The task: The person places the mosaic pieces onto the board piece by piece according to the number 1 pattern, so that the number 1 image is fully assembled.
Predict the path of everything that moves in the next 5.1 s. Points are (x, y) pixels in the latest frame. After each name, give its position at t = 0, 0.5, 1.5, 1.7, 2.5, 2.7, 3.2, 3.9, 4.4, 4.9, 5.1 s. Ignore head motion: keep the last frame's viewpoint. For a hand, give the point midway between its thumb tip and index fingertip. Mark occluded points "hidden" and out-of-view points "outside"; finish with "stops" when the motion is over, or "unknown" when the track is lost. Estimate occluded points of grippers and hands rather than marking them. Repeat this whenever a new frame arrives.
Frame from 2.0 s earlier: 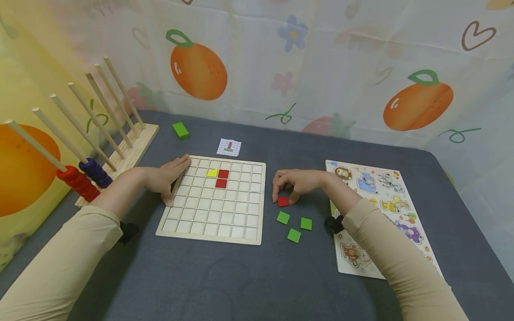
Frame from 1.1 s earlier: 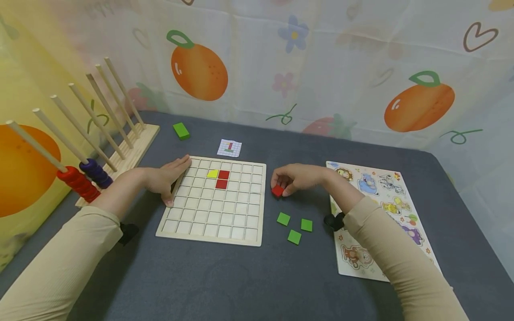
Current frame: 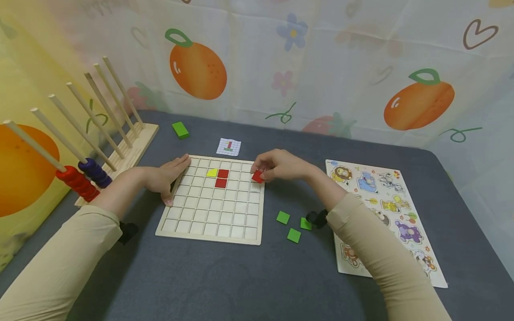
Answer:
red square mosaic tile: (258, 177) (242, 175) (219, 180) (219, 186) (219, 191) stops
right hand: (253, 175) (237, 171) (215, 178) (215, 182) (215, 187) (215, 187) (216, 189) (216, 189) (225, 181) (243, 175) (251, 176)

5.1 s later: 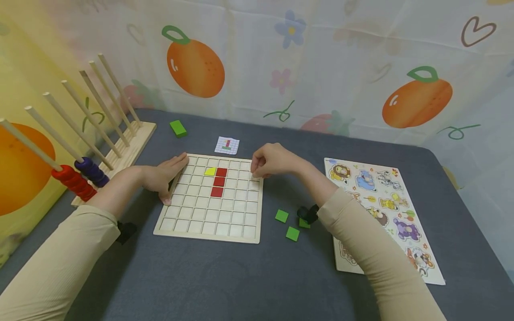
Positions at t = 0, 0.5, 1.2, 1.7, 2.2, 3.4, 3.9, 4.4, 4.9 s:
green square mosaic tile: (281, 216) (281, 216) (281, 216) (281, 216) (281, 216) (278, 202) (271, 195) (261, 190) (248, 186)
right hand: (249, 175) (263, 188) (273, 210) (276, 216) (276, 217) (273, 202) (266, 196) (256, 191) (242, 186)

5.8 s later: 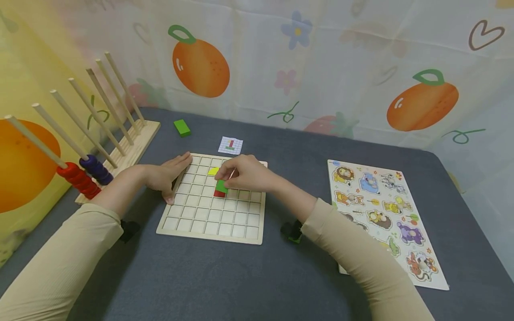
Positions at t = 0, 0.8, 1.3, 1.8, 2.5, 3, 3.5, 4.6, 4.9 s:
green square mosaic tile: (222, 186) (209, 190) (206, 197) (204, 200) stops
right hand: (217, 183) (204, 185) (201, 192) (201, 197) (201, 198) (201, 198) (210, 189) (258, 189) (265, 196)

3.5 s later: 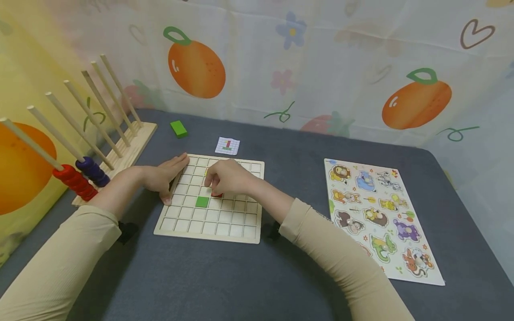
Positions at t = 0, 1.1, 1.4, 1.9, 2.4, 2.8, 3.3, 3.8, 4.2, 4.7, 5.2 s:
green square mosaic tile: (293, 234) (293, 234) (293, 234) (293, 234) (293, 234) (293, 234) (292, 233) (290, 233) (290, 232) (287, 226) (283, 213)
right hand: (207, 189) (255, 189) (262, 196) (269, 209) (281, 226) (285, 232) (286, 233) (284, 233) (284, 231) (284, 225) (277, 214)

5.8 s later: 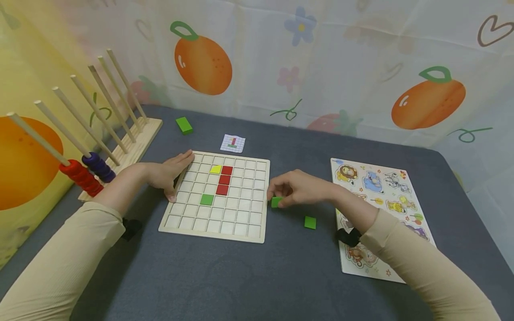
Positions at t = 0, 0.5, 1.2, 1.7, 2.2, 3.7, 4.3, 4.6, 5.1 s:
green square mosaic tile: (276, 202) (263, 195) (242, 191) (230, 187) (221, 192) (218, 202) stops
right hand: (268, 203) (257, 198) (236, 192) (223, 185) (217, 189) (217, 198) (219, 193) (226, 188) (241, 182)

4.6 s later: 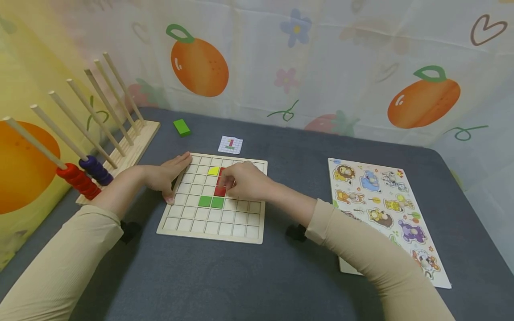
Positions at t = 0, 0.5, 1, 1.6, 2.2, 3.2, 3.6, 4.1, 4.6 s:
right hand: (223, 189) (238, 183) (259, 185) (275, 188) (284, 195) (300, 218) (302, 223) stops

